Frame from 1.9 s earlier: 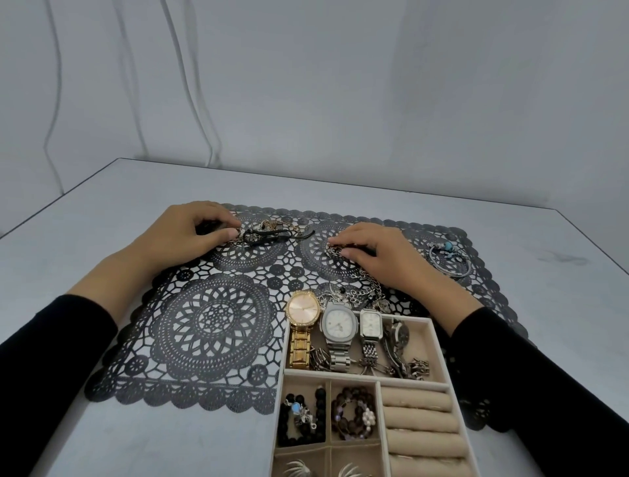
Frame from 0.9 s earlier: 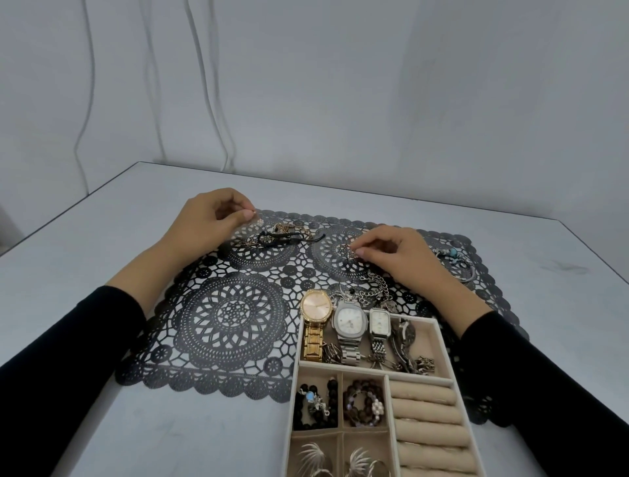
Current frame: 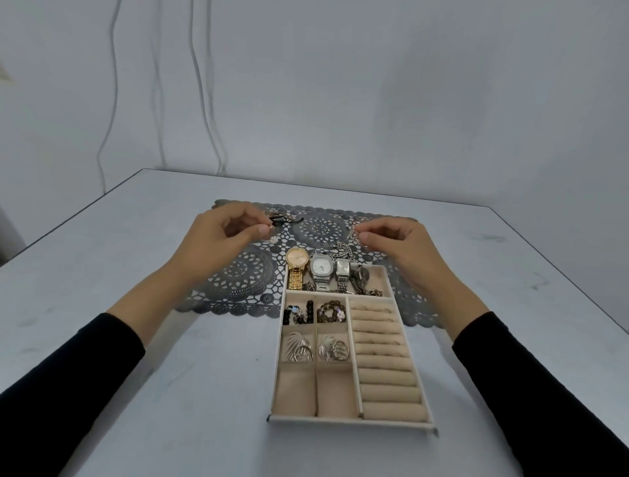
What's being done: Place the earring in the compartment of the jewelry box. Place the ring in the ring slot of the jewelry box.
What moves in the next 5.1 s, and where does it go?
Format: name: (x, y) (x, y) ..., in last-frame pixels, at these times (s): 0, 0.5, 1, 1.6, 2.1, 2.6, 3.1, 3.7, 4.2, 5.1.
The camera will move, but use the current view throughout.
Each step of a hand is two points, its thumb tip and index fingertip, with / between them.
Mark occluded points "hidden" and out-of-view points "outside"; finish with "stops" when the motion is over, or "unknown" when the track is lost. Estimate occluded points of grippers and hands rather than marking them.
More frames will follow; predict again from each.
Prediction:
pearl cluster earring: (274, 237) (281, 267) (283, 274) (287, 282) (303, 308) (307, 341) (305, 352) stops
silver heart hoop earring: (353, 236) (344, 281) (330, 342) stops
left hand: (267, 230)/(270, 225) (273, 261)/(276, 253) (275, 265)/(280, 259) (281, 277)/(285, 268) (297, 294)/(301, 286) (306, 326)/(313, 320) (310, 339)/(317, 333) (309, 341)/(315, 332) (260, 249)/(269, 239) (296, 242)/(305, 233)
right hand: (361, 239)/(357, 229) (355, 283)/(348, 272) (339, 331)/(328, 328) (355, 312)/(344, 300) (400, 310)/(398, 280) (399, 309)/(398, 282) (398, 309)/(396, 284) (399, 309)/(396, 283) (395, 286)/(387, 273) (342, 255)/(332, 243)

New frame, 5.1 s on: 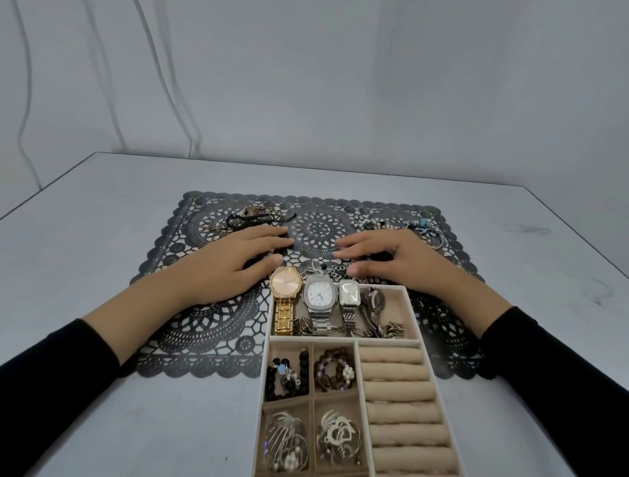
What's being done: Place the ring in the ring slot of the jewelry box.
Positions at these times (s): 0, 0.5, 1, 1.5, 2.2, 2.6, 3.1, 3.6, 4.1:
thin ring: hidden hidden hidden hidden (311, 252) (310, 253) (307, 246) (284, 236) (302, 306)
thin metal ring: hidden hidden hidden hidden (368, 250) (370, 251) (372, 246) (400, 250) (458, 328)
left hand: (284, 256)/(298, 237) (280, 272)/(308, 248) (305, 259)/(320, 250) (315, 265)/(329, 252) (306, 256)/(317, 242) (307, 255)/(307, 243) (303, 247)/(305, 241) (283, 236)/(279, 233) (297, 304)/(297, 295)
right hand: (347, 271)/(334, 253) (352, 265)/(340, 252) (361, 257)/(354, 249) (367, 261)/(358, 248) (373, 255)/(362, 240) (373, 255)/(367, 242) (377, 250)/(373, 240) (406, 256)/(402, 242) (458, 328)/(455, 310)

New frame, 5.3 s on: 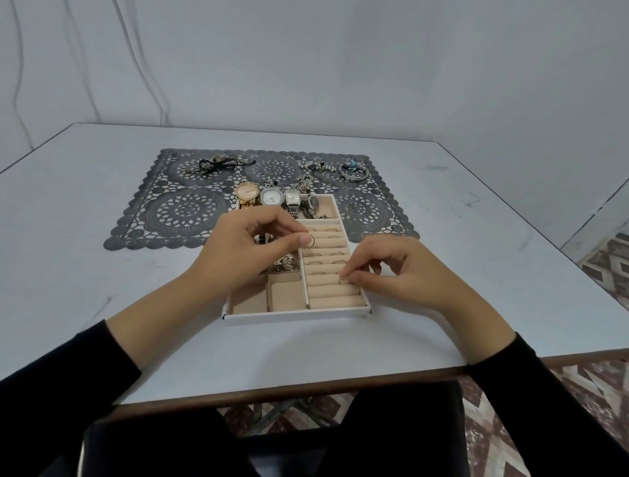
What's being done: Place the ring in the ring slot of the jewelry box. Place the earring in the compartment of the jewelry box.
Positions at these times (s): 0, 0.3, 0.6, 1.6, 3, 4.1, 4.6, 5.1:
thin ring: (310, 242) (310, 242) (311, 243) (327, 279) (325, 281) hidden hidden hidden
thin metal ring: (344, 279) (344, 280) (342, 280) (330, 283) stops
left hand: (308, 237)/(305, 231) (308, 239)/(304, 233) (310, 239)/(305, 233) (327, 277)/(327, 269) (320, 274)/(326, 273) (239, 184)/(249, 175) (244, 181)/(249, 178) (239, 171)/(244, 169)
right hand: (350, 277)/(343, 274) (350, 277)/(344, 272) (347, 279)/(340, 273) (369, 246)/(367, 220) (368, 244)/(365, 221) (316, 179)/(309, 171) (283, 178)/(275, 170) (282, 172)/(274, 170)

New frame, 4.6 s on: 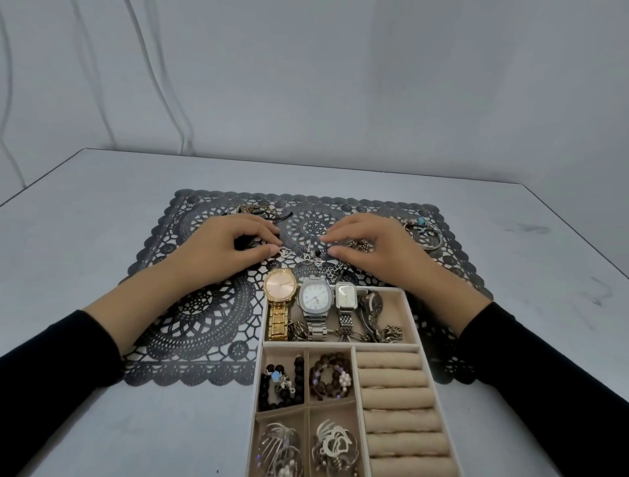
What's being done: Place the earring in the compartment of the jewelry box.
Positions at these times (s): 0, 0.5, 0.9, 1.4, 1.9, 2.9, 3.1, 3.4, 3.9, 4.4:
small silver heart earring: (282, 253) (278, 245) (278, 239) (281, 233) (279, 234) (261, 307) (270, 326) (275, 343) (267, 340) (268, 341)
dangling heart earring with black stone: (316, 254) (319, 250) (329, 232) (337, 220) (351, 203) (349, 342) (358, 394) outside outside outside
left hand: (276, 250)/(283, 244) (270, 237)/(277, 234) (273, 232)/(281, 229) (278, 226)/(282, 221) (274, 226)/(279, 221) (248, 313)/(256, 302) (253, 338)/(262, 327) (261, 361)/(270, 347) (251, 361)/(260, 343) (252, 357)/(261, 340)
right hand: (330, 250)/(319, 238) (328, 239)/(318, 235) (337, 221)/(328, 219) (346, 210)/(337, 203) (359, 195)/(352, 188) (362, 336)/(345, 321) (365, 390)/(342, 366) (360, 471)/outside outside outside

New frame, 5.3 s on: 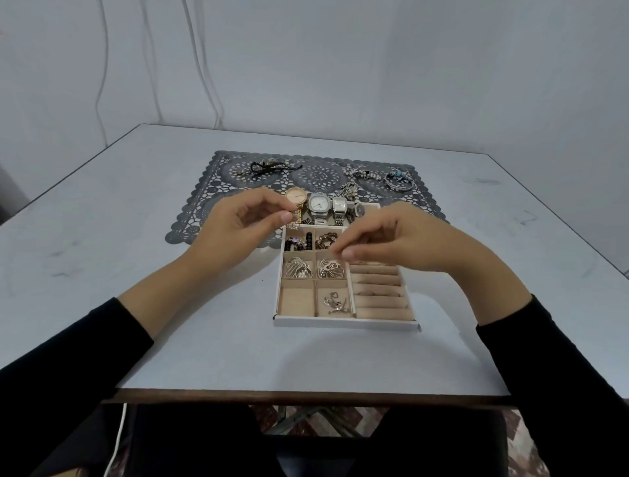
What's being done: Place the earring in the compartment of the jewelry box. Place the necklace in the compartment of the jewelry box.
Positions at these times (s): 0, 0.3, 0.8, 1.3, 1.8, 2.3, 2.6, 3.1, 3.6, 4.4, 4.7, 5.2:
small silver heart earring: (294, 222) (299, 231) (305, 263) (300, 293) (296, 305) stops
pearl chain with black charm: (366, 175) (366, 175) (366, 175) (366, 175) (366, 175) (366, 175) (366, 175) (366, 175) (366, 175) (360, 175) (363, 172) (368, 162)
left hand: (288, 216)/(293, 208) (296, 225)/(302, 216) (308, 255)/(315, 249) (307, 284)/(315, 282) (308, 301)/(318, 294) (293, 223)/(299, 220) (266, 195)/(279, 189) (287, 195)/(299, 180) (304, 192)/(321, 184) (292, 174)/(298, 165) (326, 191)/(339, 183) (333, 196)/(343, 195)
right hand: (348, 251)/(334, 245) (397, 214)/(388, 205) (399, 238)/(403, 218) (399, 239)/(402, 225) (399, 238)/(400, 223) (400, 229)/(400, 216) (393, 217)/(389, 205) (361, 189)/(355, 179) (368, 179)/(362, 172) (368, 173)/(364, 173) (368, 166)/(364, 166) (373, 151)/(373, 147)

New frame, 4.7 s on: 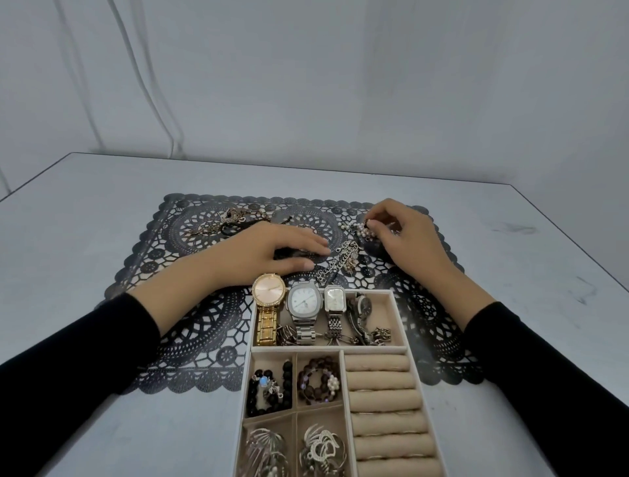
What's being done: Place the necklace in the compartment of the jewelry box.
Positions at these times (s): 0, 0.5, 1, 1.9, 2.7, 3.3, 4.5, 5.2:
silver chain with black bar: (338, 262) (345, 261) (331, 265) (336, 212) (314, 164) (282, 200) (238, 342) (246, 326)
pearl chain with black charm: (365, 229) (372, 217) (374, 218) (376, 200) (378, 154) (382, 197) outside outside
left hand: (315, 266)/(333, 250) (325, 270)/(338, 266) (318, 264)/(328, 262) (318, 194)/(324, 190) (299, 132)/(309, 121) (259, 158)/(275, 140) (204, 313)/(221, 295) (206, 296)/(222, 280)
right hand: (371, 221)/(367, 221) (380, 204)/(379, 198) (382, 205)/(380, 198) (382, 184)/(383, 175) (390, 118)/(392, 103) (397, 147)/(398, 125) outside outside

